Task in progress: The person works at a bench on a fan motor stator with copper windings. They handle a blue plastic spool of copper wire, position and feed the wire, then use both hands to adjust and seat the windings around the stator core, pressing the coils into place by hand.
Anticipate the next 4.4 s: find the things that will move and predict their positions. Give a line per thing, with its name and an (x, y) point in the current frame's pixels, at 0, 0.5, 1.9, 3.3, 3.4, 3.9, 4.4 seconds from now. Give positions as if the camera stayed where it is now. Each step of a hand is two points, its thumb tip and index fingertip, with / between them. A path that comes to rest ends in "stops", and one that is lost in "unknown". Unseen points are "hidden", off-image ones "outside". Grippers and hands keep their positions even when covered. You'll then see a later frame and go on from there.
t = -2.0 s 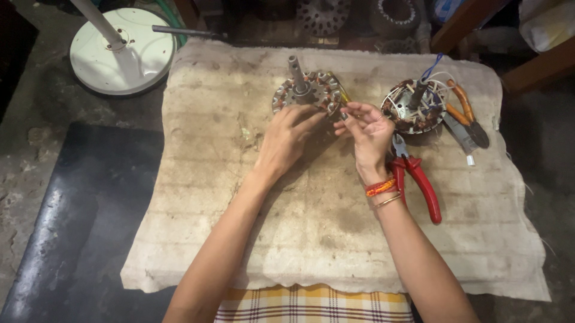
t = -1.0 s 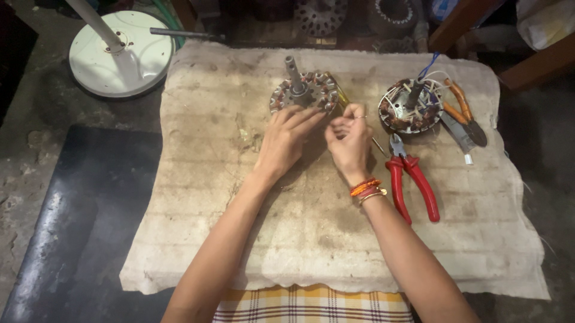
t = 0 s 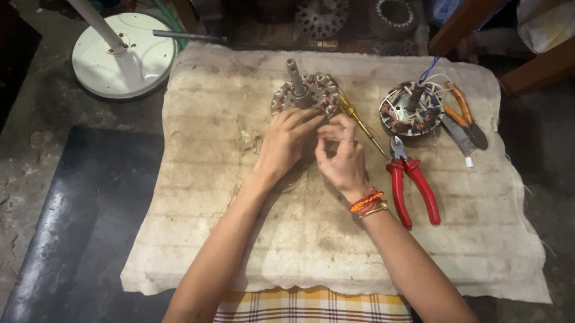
right hand: (321, 139)/(332, 118) (328, 124)/(337, 120) (337, 122)/(344, 119) (320, 137)/(326, 135) (320, 137)/(327, 134) (320, 137)/(327, 133) (323, 138)/(332, 132)

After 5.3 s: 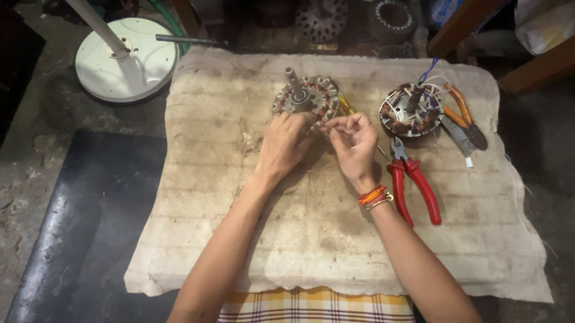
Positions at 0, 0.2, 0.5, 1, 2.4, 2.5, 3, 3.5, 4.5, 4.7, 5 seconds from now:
yellow and black screwdriver: (347, 106) (347, 106) (347, 106) (347, 106) (389, 79) (415, 95) (403, 110) (398, 118) (355, 100) (357, 108) (357, 112)
left hand: (312, 138)/(312, 120) (312, 139)/(311, 124) (317, 142)/(309, 127) (316, 136)/(312, 124) (313, 137)/(317, 112) stops
right hand: (334, 128)/(341, 128) (338, 124)/(338, 124) (338, 123)/(331, 114) (339, 121)/(332, 110) (378, 118)/(379, 99) (380, 114)/(389, 96) (364, 116)/(370, 109) (365, 115)/(371, 115) (360, 120)/(361, 110) (358, 116)/(362, 106) (336, 128)/(338, 112)

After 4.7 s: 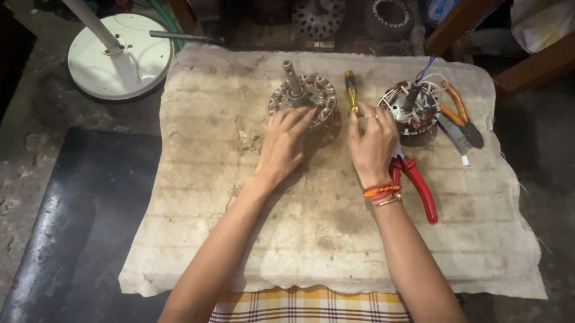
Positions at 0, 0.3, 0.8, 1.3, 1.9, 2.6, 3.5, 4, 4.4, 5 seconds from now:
left hand: (303, 138)/(312, 108) (304, 137)/(313, 108) (307, 137)/(314, 110) (303, 134)/(311, 117) (298, 133)/(302, 113) (299, 135)/(303, 107) (300, 139)/(315, 117) stops
right hand: (355, 114)/(359, 104) (333, 126)/(335, 111) (333, 132)/(329, 124) (317, 141)/(312, 135) (318, 140)/(313, 134) (336, 129)/(321, 106) (329, 131)/(328, 127) (319, 139)/(318, 134) (318, 145)/(318, 135) (322, 152)/(311, 142)

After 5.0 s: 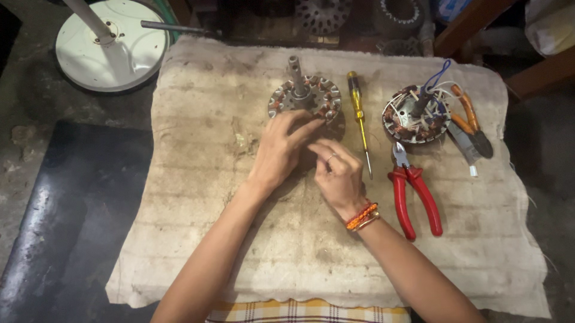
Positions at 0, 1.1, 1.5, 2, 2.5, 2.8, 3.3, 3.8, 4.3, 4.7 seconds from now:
right hand: (323, 153)/(311, 143) (349, 124)/(349, 109) (340, 133)/(337, 123) (322, 145)/(318, 138) (323, 143)/(320, 135) (328, 138)/(324, 127) (332, 134)/(339, 108) (346, 123)/(349, 109) (338, 131)/(336, 121) (325, 139)/(323, 132)

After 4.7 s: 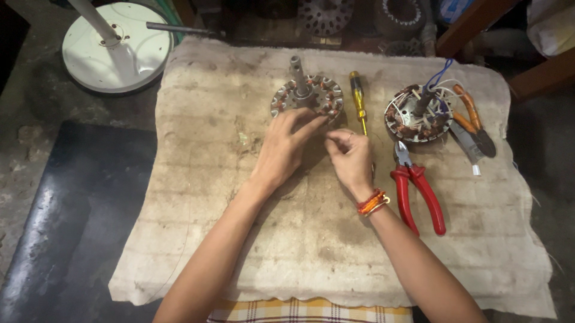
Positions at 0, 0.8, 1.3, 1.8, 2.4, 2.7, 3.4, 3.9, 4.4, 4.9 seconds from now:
right hand: (327, 140)/(325, 133) (322, 149)/(317, 137) (329, 136)/(325, 114) (339, 132)/(340, 114) (341, 130)/(339, 121) (341, 129)/(340, 119) (336, 132)/(335, 125) (332, 135)/(332, 127) (324, 145)/(321, 137) (328, 150)/(325, 136)

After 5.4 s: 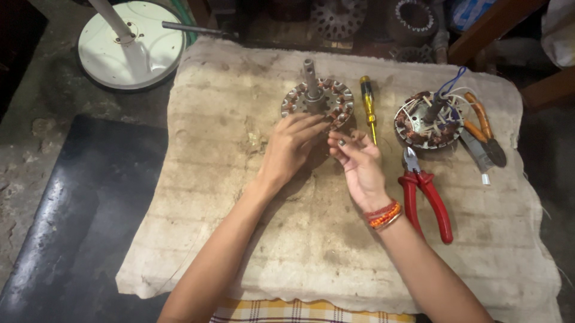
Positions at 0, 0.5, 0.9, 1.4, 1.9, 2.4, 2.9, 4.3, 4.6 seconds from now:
left hand: (319, 140)/(325, 121) (323, 142)/(326, 121) (314, 142)/(337, 125) (312, 143)/(335, 123) (316, 141)/(332, 121) (312, 144)/(330, 118) (315, 142)/(312, 120) (316, 142)/(325, 118) (311, 144)/(325, 122)
right hand: (346, 144)/(351, 132) (371, 136)/(372, 112) (376, 135)/(378, 109) (359, 129)/(358, 120) (345, 138)/(344, 132) (334, 145)/(332, 138) (330, 152)/(327, 140) (329, 147)/(340, 119) (327, 150)/(334, 119)

